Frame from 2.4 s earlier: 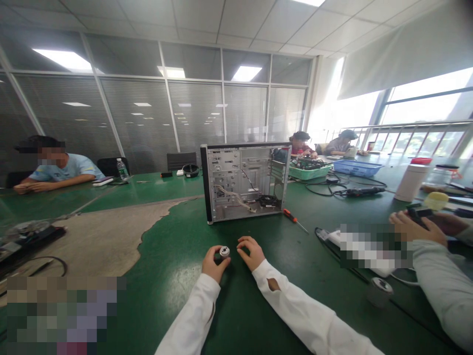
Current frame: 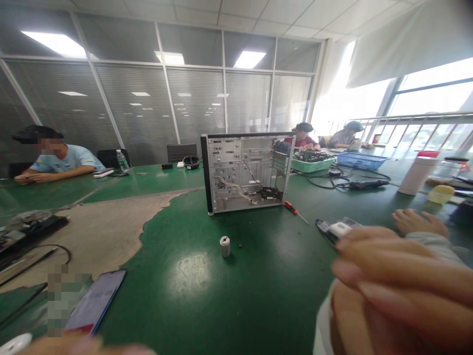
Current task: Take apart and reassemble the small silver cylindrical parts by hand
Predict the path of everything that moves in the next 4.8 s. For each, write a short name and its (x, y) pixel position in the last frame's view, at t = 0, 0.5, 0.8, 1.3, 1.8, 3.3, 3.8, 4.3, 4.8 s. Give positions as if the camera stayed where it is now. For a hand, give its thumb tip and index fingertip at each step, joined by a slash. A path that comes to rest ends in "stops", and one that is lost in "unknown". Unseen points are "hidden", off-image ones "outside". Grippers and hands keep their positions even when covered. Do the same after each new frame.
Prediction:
small silver cylinder: (225, 247) (225, 247) (224, 246) (225, 248) (234, 255) (367, 275) stops
tiny black insert: (240, 246) (240, 246) (240, 246) (240, 246) (240, 246) (240, 246) (300, 253) (392, 264) (388, 267)

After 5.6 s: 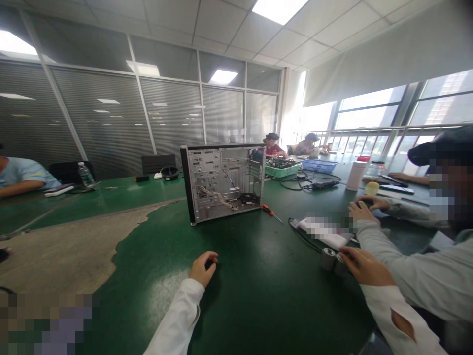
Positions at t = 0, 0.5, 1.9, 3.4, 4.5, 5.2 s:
small silver cylinder: (328, 259) (329, 257) (212, 252) (217, 257) (219, 250) (216, 256)
left hand: (214, 265)/(218, 257) (215, 265)/(219, 257) (208, 262)/(207, 246) stops
right hand: (342, 256)/(340, 251) (329, 261)/(323, 244) (220, 265)/(217, 239) (217, 272)/(215, 243) (219, 252)/(220, 243) (218, 249)/(215, 250)

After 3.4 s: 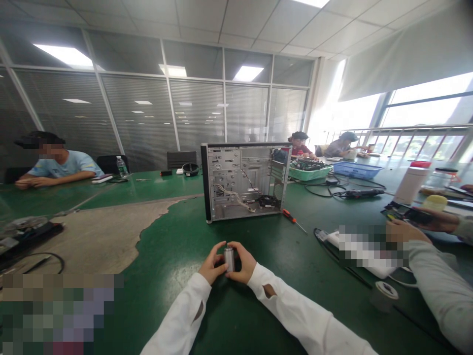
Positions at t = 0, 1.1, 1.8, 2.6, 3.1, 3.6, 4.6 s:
small silver cylinder: (230, 259) (233, 253) (230, 259) (226, 254) (221, 251) (223, 253) (234, 246)
left hand: (229, 266)/(225, 243) (229, 265)/(225, 244) (228, 259)/(225, 246) (223, 251)/(223, 246) (214, 246)/(219, 246) (222, 250)/(224, 250) (226, 256)/(225, 248)
right hand: (229, 276)/(229, 245) (233, 255)/(234, 245) (232, 252)/(229, 252) (234, 255)/(228, 255) (233, 256)/(228, 256) (232, 253)/(227, 258) (242, 241)/(233, 254)

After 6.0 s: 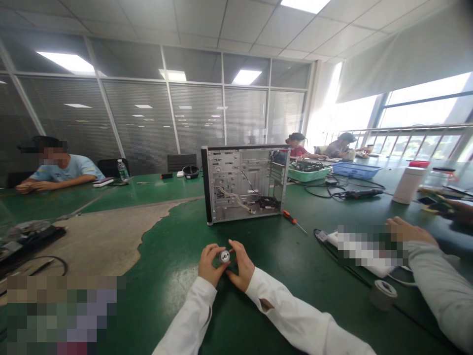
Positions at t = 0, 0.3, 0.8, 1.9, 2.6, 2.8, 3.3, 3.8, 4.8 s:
tiny black insert: hidden hidden hidden hidden (228, 253) (233, 247) (238, 251) (242, 254) (242, 254)
left hand: (227, 261)/(225, 251) (227, 261)/(227, 252) (230, 264)/(227, 253) (229, 264)/(228, 254) (230, 265)/(229, 254) (229, 265)/(228, 254) (219, 262)/(220, 249) (216, 265)/(219, 249) (216, 264)/(219, 249)
right hand: (233, 273)/(230, 243) (235, 272)/(231, 243) (235, 272)/(228, 247) (233, 261)/(227, 249) (232, 254)/(229, 253) (237, 249)/(233, 247) (244, 258)/(240, 256) (252, 254)/(243, 246) (251, 256)/(242, 249)

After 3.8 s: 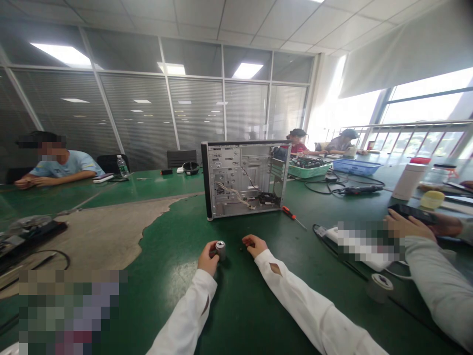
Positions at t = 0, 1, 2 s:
small silver cylinder: (220, 250) (221, 250) (225, 261)
right hand: (251, 249)/(243, 241) (251, 251)/(241, 243) (235, 271)/(225, 259)

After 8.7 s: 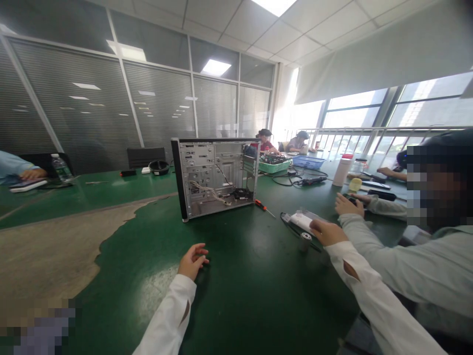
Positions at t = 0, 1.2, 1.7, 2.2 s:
small silver cylinder: hidden (315, 257) (222, 266) (203, 256)
left hand: (206, 256)/(204, 246) (193, 252)/(196, 238) unknown
right hand: (312, 228)/(311, 229) (319, 262)/(307, 251) (229, 266)/(218, 256) (204, 269)/(203, 241)

